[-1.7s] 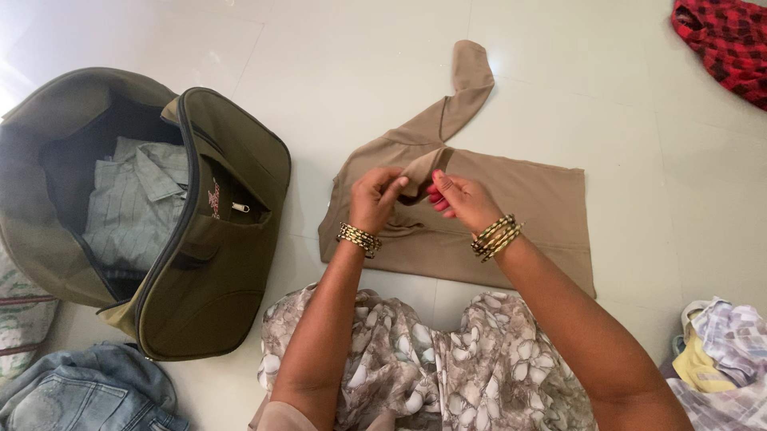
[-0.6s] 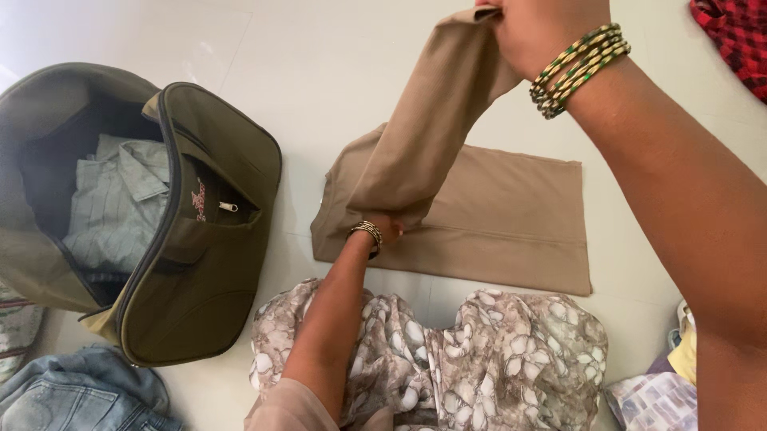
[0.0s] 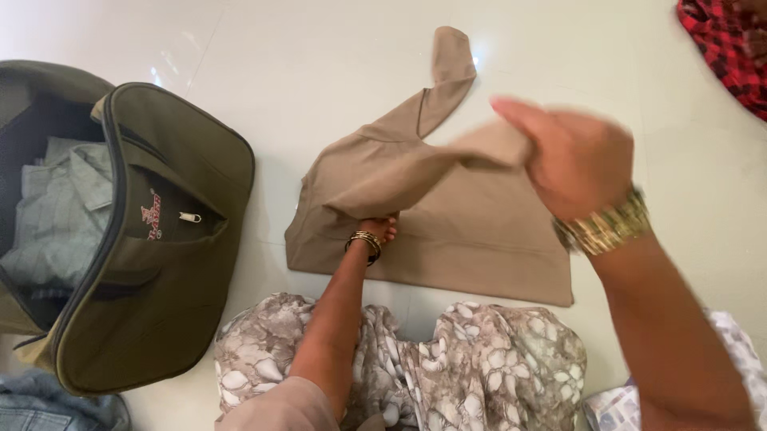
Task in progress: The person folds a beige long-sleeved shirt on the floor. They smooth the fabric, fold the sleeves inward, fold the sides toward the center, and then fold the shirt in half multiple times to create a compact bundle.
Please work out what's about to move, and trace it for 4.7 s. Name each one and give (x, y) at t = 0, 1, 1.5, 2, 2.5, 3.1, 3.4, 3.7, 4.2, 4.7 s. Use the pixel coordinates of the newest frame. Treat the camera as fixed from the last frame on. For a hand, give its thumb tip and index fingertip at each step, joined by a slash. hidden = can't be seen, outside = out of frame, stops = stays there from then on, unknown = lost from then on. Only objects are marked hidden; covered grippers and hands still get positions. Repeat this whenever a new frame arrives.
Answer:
beige long-sleeved shirt: (434, 218) (439, 218) (443, 216) (440, 214) (429, 216) (450, 210) stops
left hand: (394, 219)/(396, 223) (339, 208)/(333, 222) (320, 233)/(323, 230) (370, 205)/(358, 197) (367, 203)/(365, 202) (334, 206)/(335, 207) (359, 220)/(348, 216) (365, 206)/(358, 205) (348, 215)/(330, 202) (343, 230)/(332, 228)
right hand: (529, 127)/(503, 107) (518, 259)/(530, 257) (526, 258)/(534, 243) (517, 260)/(535, 253) (516, 262)/(528, 248) (518, 268)/(546, 244) (516, 268)/(541, 243) stops

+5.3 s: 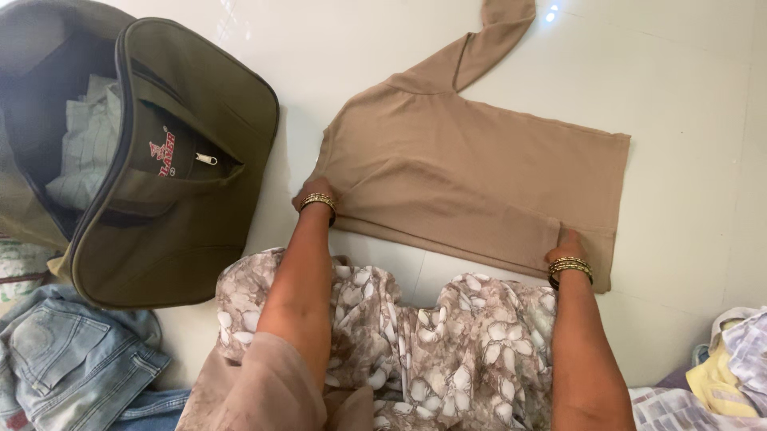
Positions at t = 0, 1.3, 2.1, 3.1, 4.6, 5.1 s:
beige long-sleeved shirt: (465, 180) (468, 181) (483, 186) (477, 182) (466, 185) (459, 192)
left hand: (330, 195)/(325, 192) (431, 199)/(431, 177) (458, 210)/(461, 188) (396, 201)/(378, 183) (432, 204)/(417, 174) (415, 199)/(405, 184)
right hand: (546, 256)/(573, 229) (484, 213)/(506, 200) (464, 214)/(472, 196) (428, 221)/(432, 197) (538, 223)/(568, 226) (504, 218)/(507, 216)

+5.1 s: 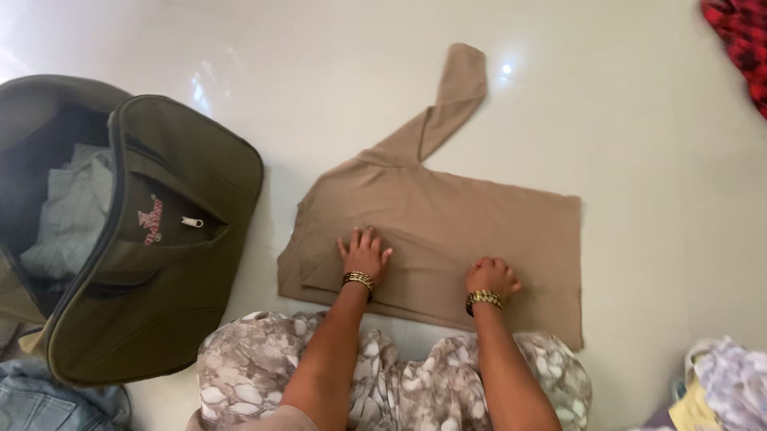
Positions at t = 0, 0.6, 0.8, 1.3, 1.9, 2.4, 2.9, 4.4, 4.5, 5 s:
beige long-sleeved shirt: (431, 242) (448, 249) (448, 246) (448, 245) (448, 240) (444, 241) (446, 244) (425, 244) (429, 240) (421, 238)
left hand: (389, 251)/(378, 235) (345, 193)/(324, 181) (347, 189)/(335, 195) (356, 167)/(355, 167) (351, 174)/(343, 150) (364, 204)/(352, 183) (375, 198)/(369, 179) (455, 217)/(452, 194) (458, 215)/(452, 191) (468, 217)/(467, 195)
right hand: (475, 266)/(479, 264) (390, 230)/(390, 213) (392, 230)/(392, 213) (392, 230)/(393, 214) (394, 229)/(394, 213) (373, 204)/(374, 183) (386, 196)/(386, 181) (460, 224)/(465, 207) (478, 228)/(485, 210) (511, 215)/(513, 212)

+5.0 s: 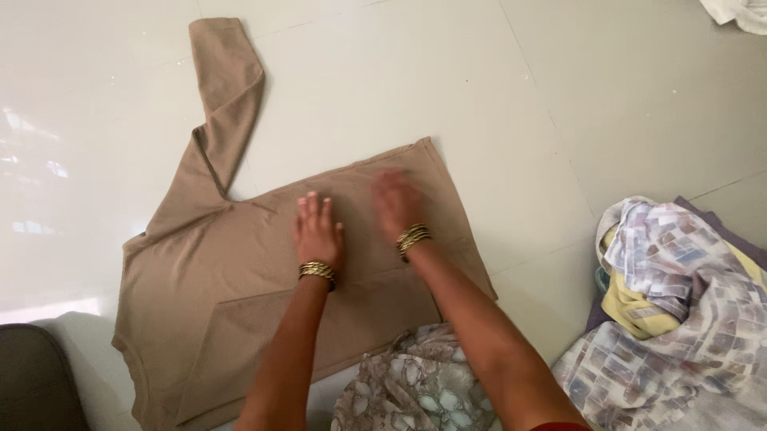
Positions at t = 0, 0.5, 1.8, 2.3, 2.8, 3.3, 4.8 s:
beige long-sleeved shirt: (300, 285) (290, 279) (313, 313) (322, 310) (342, 305) (316, 308) (324, 322)
left hand: (336, 223)/(321, 199) (330, 211)/(305, 190) (228, 321)/(235, 318) (304, 287)/(301, 274) (345, 276)/(320, 253) (389, 258)/(368, 231) (282, 289)/(254, 275)
right hand: (377, 193)/(380, 183) (375, 183)/(389, 157) (471, 230)/(462, 228) (410, 228)/(406, 230) (414, 248)/(422, 214) (391, 239)/(396, 207) (310, 307)/(300, 279)

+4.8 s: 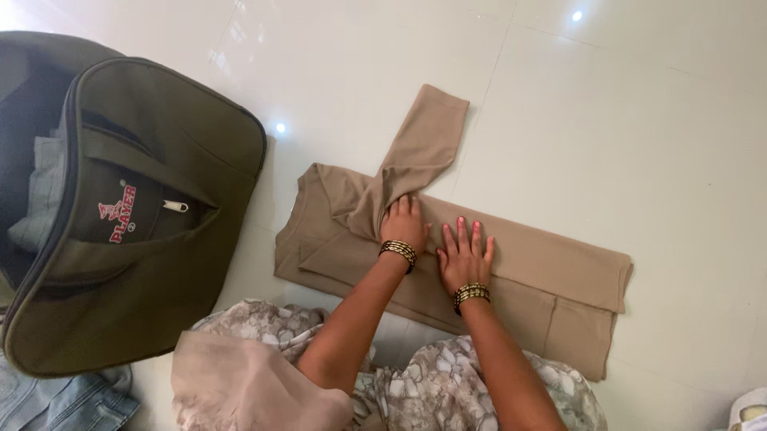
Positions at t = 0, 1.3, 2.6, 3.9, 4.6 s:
left hand: (430, 223)/(415, 198) (345, 196)/(330, 192) (363, 212)/(357, 184) (355, 191)/(356, 171) (395, 209)/(388, 188)
right hand: (440, 251)/(446, 226) (446, 252)/(452, 226) (448, 249)/(454, 225) (351, 185)/(348, 167) (388, 231)/(389, 202)

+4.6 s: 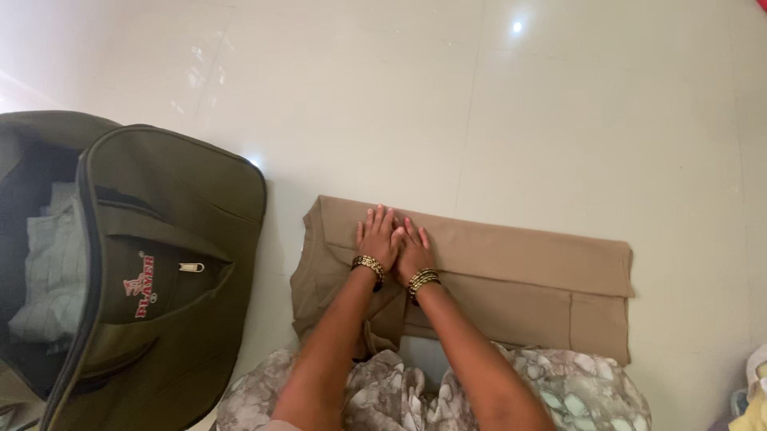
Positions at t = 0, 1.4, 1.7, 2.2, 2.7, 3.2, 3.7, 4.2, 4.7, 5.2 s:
beige long-sleeved shirt: (461, 283) (458, 267) (458, 275) (452, 267) (441, 264) (480, 259) (480, 258) (468, 264) (473, 287) (464, 311)
left hand: (399, 228)/(388, 208) (479, 247)/(476, 222) (468, 247)/(466, 218) (481, 253)/(475, 225) (471, 252)/(460, 223) (438, 270)/(427, 248) (364, 298)/(354, 281) (365, 305)/(357, 294) (404, 294)/(402, 285) (437, 313)/(403, 245)
right hand: (395, 251)/(391, 222) (481, 244)/(480, 222) (482, 242)/(486, 218) (560, 242)/(577, 224) (539, 236)/(557, 217) (553, 265)/(576, 237) (527, 278)/(529, 260) (487, 311)/(485, 290) (443, 332)/(455, 270) (451, 314)/(446, 275)

